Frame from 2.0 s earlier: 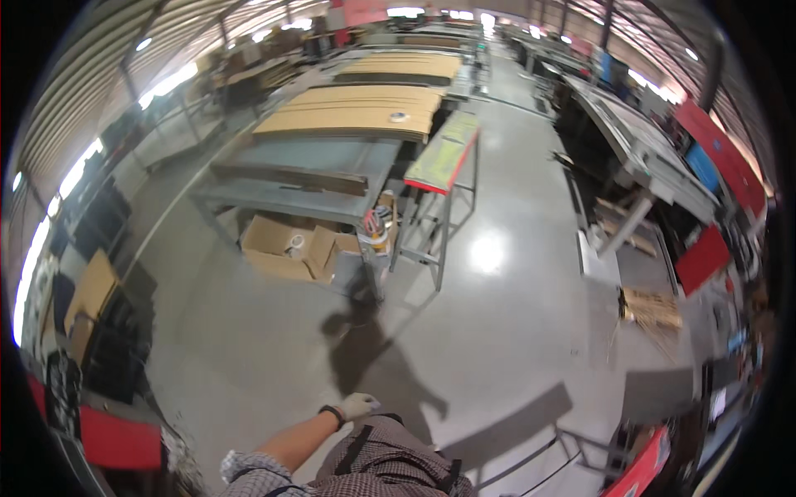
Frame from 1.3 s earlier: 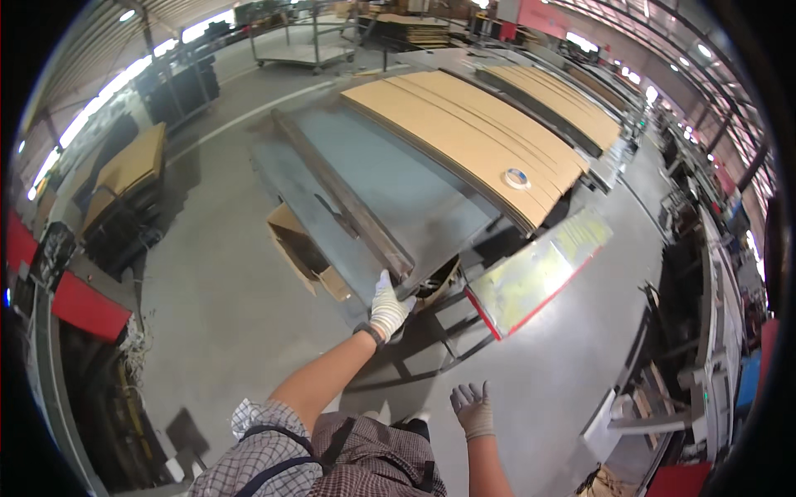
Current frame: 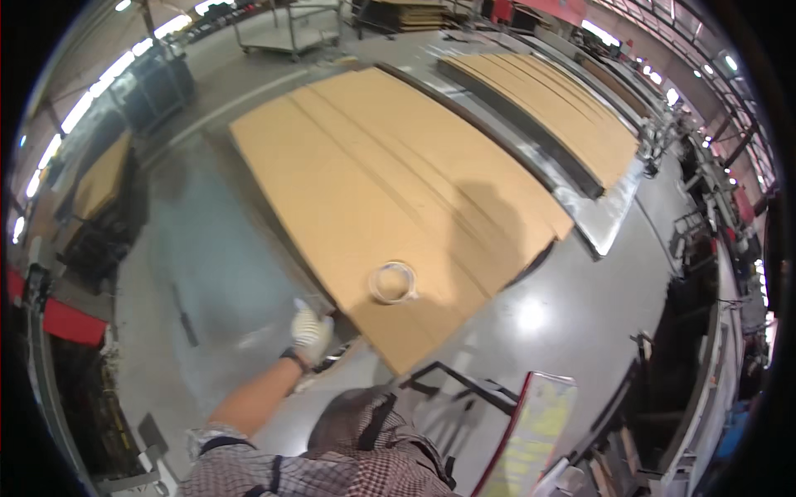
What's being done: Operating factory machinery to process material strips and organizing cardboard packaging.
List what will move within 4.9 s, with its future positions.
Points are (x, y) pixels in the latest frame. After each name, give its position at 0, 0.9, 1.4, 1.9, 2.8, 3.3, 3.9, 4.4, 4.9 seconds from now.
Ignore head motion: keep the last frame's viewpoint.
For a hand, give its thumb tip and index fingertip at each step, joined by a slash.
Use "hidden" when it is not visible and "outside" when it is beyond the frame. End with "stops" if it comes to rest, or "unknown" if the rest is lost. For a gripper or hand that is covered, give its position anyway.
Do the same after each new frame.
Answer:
long dark metal bar: (259, 214) (252, 230) (235, 249) (282, 179) stops
long dark metal bar: (470, 117) (466, 126) (462, 128) (472, 124) (483, 145) stops
large stack of slit cardboard sheets: (392, 193) (397, 187) (389, 197) (403, 174) (428, 151) stops
left hand: (325, 322)/(297, 301) (307, 360)/(300, 354) (274, 365)/(259, 357) (385, 203)/(373, 173) (465, 221)/(456, 185) (504, 210)/(500, 179) (445, 224)/(430, 211) (579, 155)/(570, 142) (605, 152)/(599, 137)
right hand: outside/(563, 496) (520, 171)/(533, 174) (510, 166)/(524, 169) (502, 159)/(512, 161) (559, 210)/(555, 205) (612, 286)/(605, 288) (633, 227)/(627, 229) (637, 198)/(631, 199) (630, 191)/(631, 197)

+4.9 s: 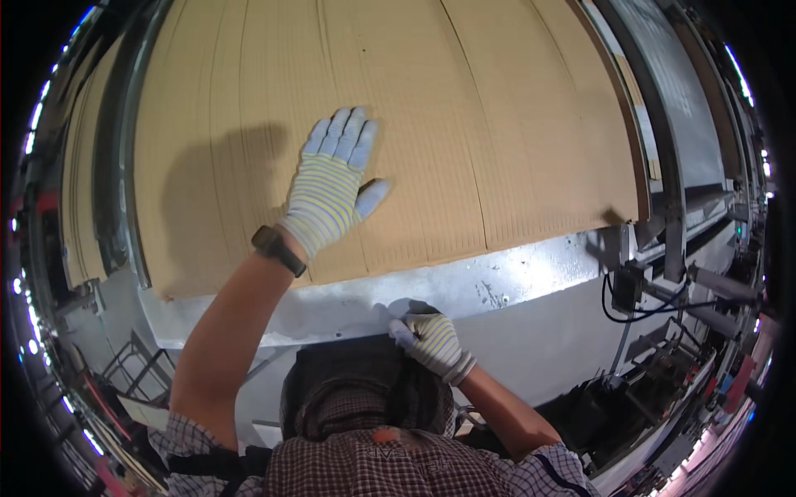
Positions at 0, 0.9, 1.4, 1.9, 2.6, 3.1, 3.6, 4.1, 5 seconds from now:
long dark metal bar: (108, 168) (108, 168) (108, 168) (106, 143) (91, 130) (91, 130) (91, 130) (91, 130) (116, 82)
left hand: (378, 183)/(370, 124) (279, 392)/(272, 365) (180, 395)/(169, 380) (130, 344)/(115, 323) (96, 277)/(88, 242) (85, 266)/(79, 237) (83, 263)/(81, 239) (82, 256)/(75, 237) (64, 243)/(57, 237)
right hand: (394, 325)/(402, 333) (301, 385)/(300, 373) (184, 363)/(180, 353) (128, 212)/(127, 190) (86, 213)/(83, 189) (82, 204)/(75, 182) (73, 197)/(70, 177) (67, 205)/(64, 186) (112, 99)/(123, 82)

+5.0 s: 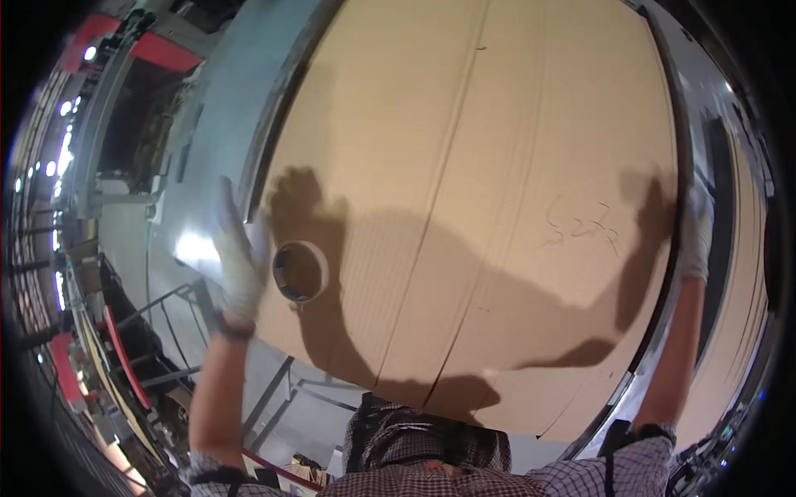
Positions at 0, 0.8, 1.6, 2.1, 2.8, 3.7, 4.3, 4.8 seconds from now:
roll of masking tape: (300, 271) (306, 273) (216, 198) stops
long dark metal bar: (280, 99) (264, 111) (230, 152) stops
long dark metal bar: (683, 155) (622, 199) stops
knife with dark handle: (184, 157) (184, 157) (229, 274) (297, 381) (239, 335) (277, 348) (285, 367) (292, 383)
left hand: (263, 223)/(233, 187) (243, 183)/(257, 186) (191, 229)/(202, 224) (242, 296)/(246, 269) (251, 267)/(259, 261) (274, 270)/(293, 216) (274, 261)/(278, 223) (275, 239)/(286, 199)
right hand: (682, 186)/(686, 176) (326, 312)/(326, 281) (178, 274)/(191, 244) (286, 404)/(311, 386) (243, 385)/(250, 364) (272, 362)/(282, 366) (286, 338)/(294, 339) (286, 390)/(302, 394)

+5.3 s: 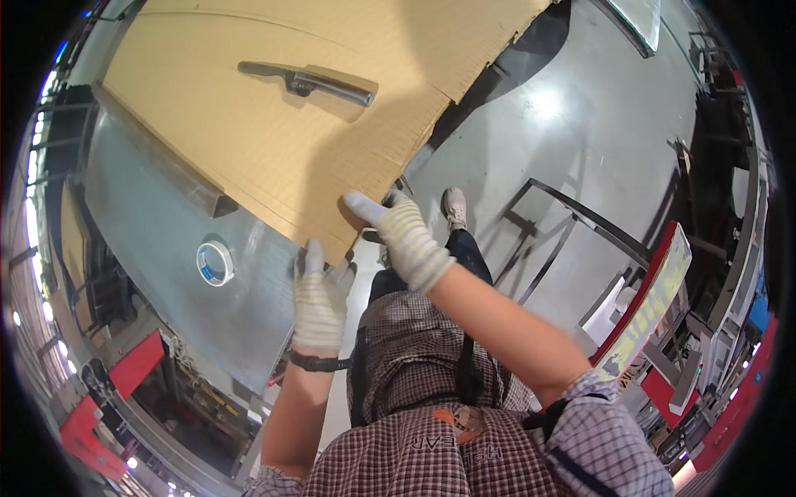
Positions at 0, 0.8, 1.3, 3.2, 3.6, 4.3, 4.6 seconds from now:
knife with dark handle: (307, 82) (307, 82) (307, 82) (469, 46) (546, 39) (604, 13) (571, 12)
bundle of cardboard edge strips: (218, 180) (257, 227) (248, 257) hidden hidden hidden hidden
left hand: (315, 242)/(322, 233) (347, 276)/(366, 257) (216, 297)/(302, 236) (526, 35)/(508, 37) (310, 259)/(303, 250) (277, 209)/(246, 210) outside
right hand: (350, 191)/(357, 192) (363, 242)/(364, 231) (418, 384)/(432, 328) (558, 89)/(517, 44) (563, 75)/(559, 88) (589, 14)/(583, 31) outside/(555, 13)

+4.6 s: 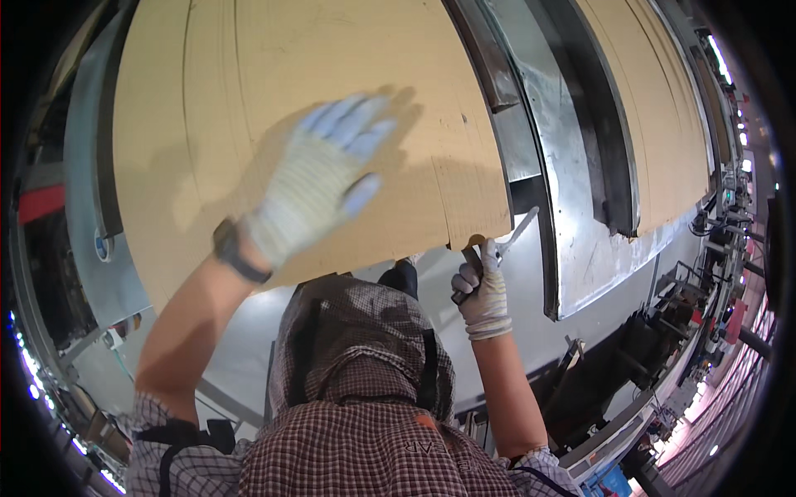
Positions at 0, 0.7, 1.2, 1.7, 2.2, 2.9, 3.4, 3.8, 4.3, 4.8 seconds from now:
knife with dark handle: (501, 248) (521, 217) (507, 216) (497, 201) (462, 147) (473, 268) (451, 243) (542, 198) (507, 111) (507, 111)
left hand: (362, 173)/(385, 119) (414, 140)/(446, 92) (403, 135)/(438, 108) (421, 141)/(445, 126) (424, 140)/(447, 126) (425, 131)/(450, 118) (425, 122)/(455, 116) (426, 125)/(454, 115) (424, 136)/(452, 123) (419, 145)/(447, 133)
right hand: (493, 240)/(476, 243) (500, 240)/(492, 250) (516, 280)/(522, 238) (514, 283)/(509, 236) (472, 194)/(475, 160) (467, 278)/(479, 278) (444, 256)/(457, 256) (529, 209)/(542, 201) (451, 158)/(482, 157) (454, 217)/(464, 213)

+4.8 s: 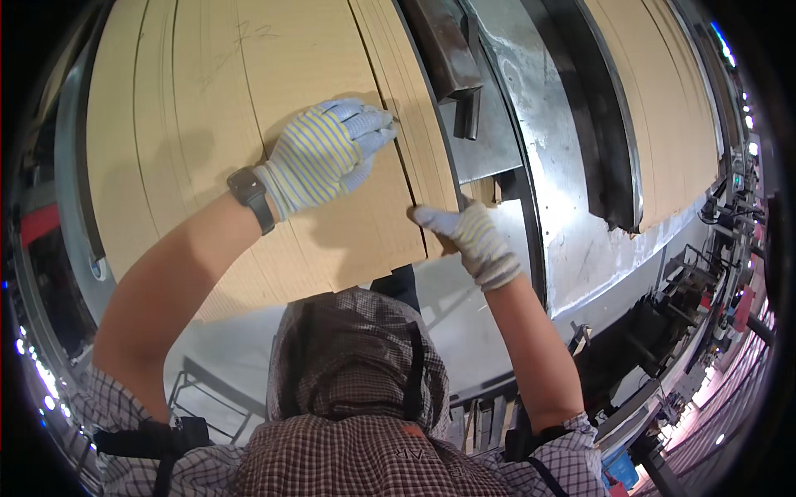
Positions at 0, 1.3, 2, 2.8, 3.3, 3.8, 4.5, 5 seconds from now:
bundle of cardboard edge strips: (410, 102) (481, 344) (477, 325) (504, 368) (455, 357) (457, 335) (442, 176) (416, 208)
few thin cardboard strips: hidden hidden hidden (454, 306) (454, 306) (454, 306) (454, 306) (427, 271)
left hand: (361, 148)/(392, 130) (490, 351)/(485, 350) (485, 268)/(479, 268) (503, 344)/(488, 351) (453, 335)/(463, 351) (479, 314)/(493, 325) (430, 202)/(425, 206) (425, 222)/(433, 232)
right hand: (412, 223)/(433, 212) (501, 480)/(494, 467) (536, 331)/(522, 321) (486, 391)/(492, 377) (425, 418)/(433, 397) (415, 420)/(434, 391) (468, 232)/(475, 230) (427, 270)/(410, 273)

